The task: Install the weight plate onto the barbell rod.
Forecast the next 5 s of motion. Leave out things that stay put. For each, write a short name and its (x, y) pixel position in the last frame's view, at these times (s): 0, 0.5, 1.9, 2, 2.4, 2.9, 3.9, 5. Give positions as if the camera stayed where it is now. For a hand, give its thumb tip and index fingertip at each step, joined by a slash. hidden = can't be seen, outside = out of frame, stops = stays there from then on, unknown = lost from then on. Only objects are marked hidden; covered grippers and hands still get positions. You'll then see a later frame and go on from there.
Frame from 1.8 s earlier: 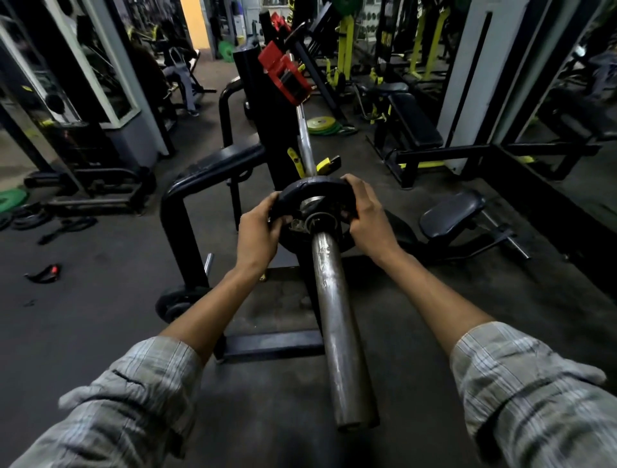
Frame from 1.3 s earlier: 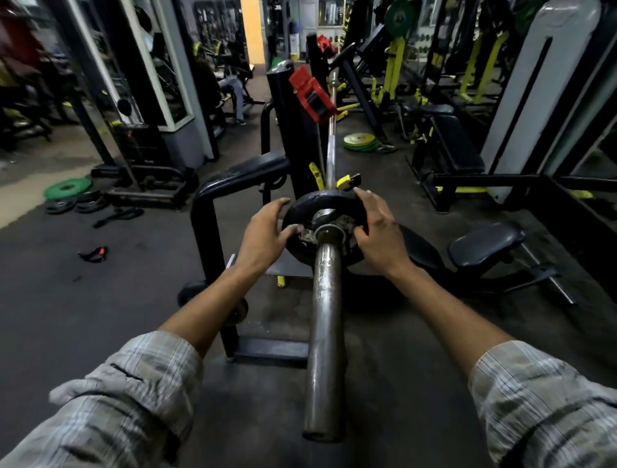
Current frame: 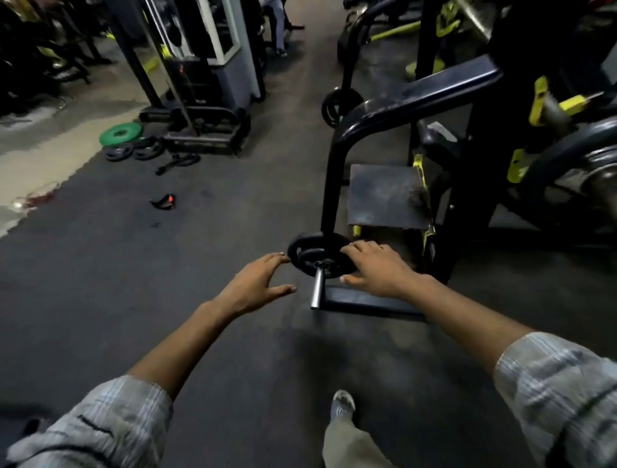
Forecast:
small black weight plate with blue mark: (321, 261) (321, 261) (314, 305) (314, 316) (329, 346) (486, 458) outside outside
left hand: (296, 287)/(288, 259) (297, 273)/(291, 256) (296, 302)/(294, 292) (294, 312)/(293, 301) (297, 343)/(302, 324) outside/(454, 458) outside outside
right hand: (340, 277)/(343, 248) (333, 269)/(340, 253) (329, 308)/(332, 299) (328, 317)/(331, 306) (361, 354)/(353, 336) outside outside outside

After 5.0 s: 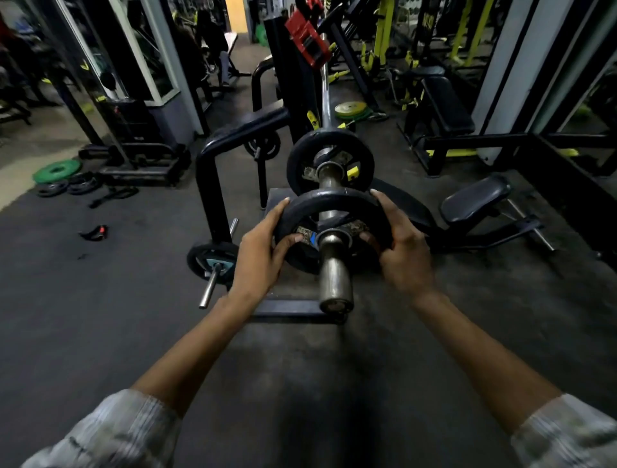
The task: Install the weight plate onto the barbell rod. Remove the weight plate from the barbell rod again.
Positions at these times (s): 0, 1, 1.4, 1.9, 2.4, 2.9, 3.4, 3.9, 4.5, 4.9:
small black weight plate with blue mark: (333, 233) (329, 179) (326, 177) (331, 184) (331, 184) hidden hidden hidden hidden hidden
left hand: (300, 235)/(287, 198) (303, 177)/(288, 146) (295, 185)/(275, 147) (137, 208)/(117, 160) (31, 281)/(28, 237) (57, 216)/(60, 197) (94, 162)/(96, 151) (147, 122)/(154, 117) (202, 95)/(211, 94) (232, 89)/(244, 88)
right hand: (364, 232)/(378, 188) (356, 181)/(367, 144) (340, 171)/(361, 138) (194, 185)/(212, 139) (98, 260)/(114, 220) (98, 211)/(110, 188) (118, 157)/(130, 145) (165, 124)/(177, 117) (210, 99)/(221, 97) (235, 91)/(246, 91)

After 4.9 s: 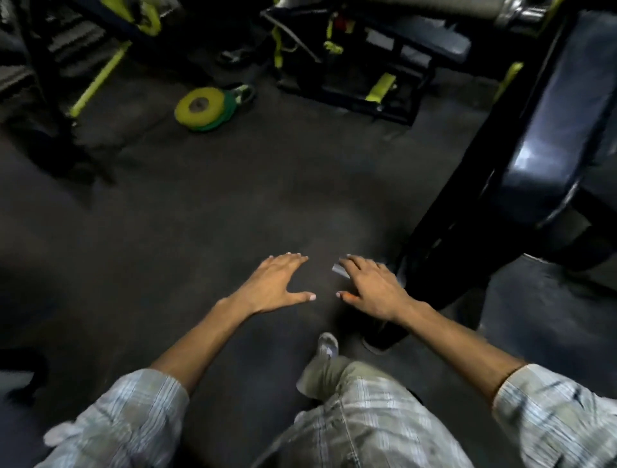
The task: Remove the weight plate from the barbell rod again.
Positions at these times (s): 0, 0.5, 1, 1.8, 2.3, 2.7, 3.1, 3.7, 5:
small black weight plate: hidden hidden (366, 266) (366, 266) (355, 260) (313, 240) (267, 146) (237, 11) outside
left hand: (313, 297)/(303, 255) (340, 233)/(355, 209) (340, 230)/(370, 230) (356, 267)/(387, 264) (355, 259)/(367, 261) (318, 238)/(324, 239) (277, 155)/(290, 154) (260, 21)/(274, 8) outside
right hand: (338, 295)/(342, 260) (357, 242)/(379, 227) (339, 250)/(369, 256) (347, 288)/(367, 300) (343, 286)/(352, 292) (306, 263)/(314, 268) (273, 177)/(285, 179) (247, 26)/(262, 21) outside

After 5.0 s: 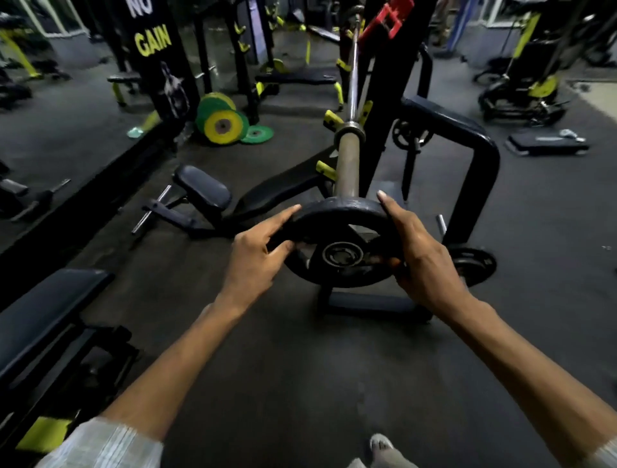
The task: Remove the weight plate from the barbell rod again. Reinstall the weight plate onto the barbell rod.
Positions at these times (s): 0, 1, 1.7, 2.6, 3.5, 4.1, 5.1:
small black weight plate: (342, 245) (346, 146) stops
small black weight plate: (465, 269) (465, 269) (465, 269) (465, 269) (465, 269) (458, 274) (489, 346)
left hand: (288, 244)/(293, 204) (317, 137)/(318, 114) (341, 152)/(337, 111) (530, 293)/(513, 261) (454, 280)/(437, 265) (448, 279)/(442, 269) (480, 353)/(467, 340)
right hand: (380, 259)/(385, 194) (369, 151)/(374, 99) (377, 152)/(393, 109) (564, 301)/(564, 269) (482, 280)/(486, 265) (479, 282)/(481, 268) (512, 347)/(507, 335)

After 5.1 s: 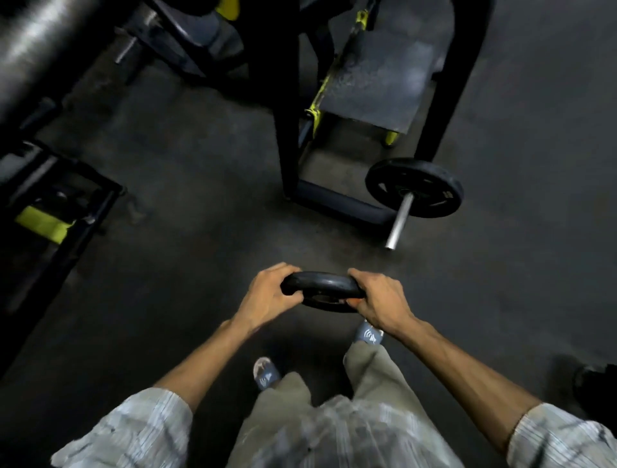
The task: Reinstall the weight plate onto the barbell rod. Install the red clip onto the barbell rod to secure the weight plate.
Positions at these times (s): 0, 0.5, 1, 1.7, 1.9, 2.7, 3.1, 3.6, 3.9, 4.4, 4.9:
small black weight plate: (324, 290) (107, 308) outside outside outside outside outside stops
left hand: (300, 294)/(303, 276) (40, 321)/(38, 282) outside outside outside outside outside outside outside outside outside
right hand: (346, 301)/(349, 288) (117, 333)/(114, 306) outside outside (91, 167)/outside (193, 1)/outside outside outside outside outside outside

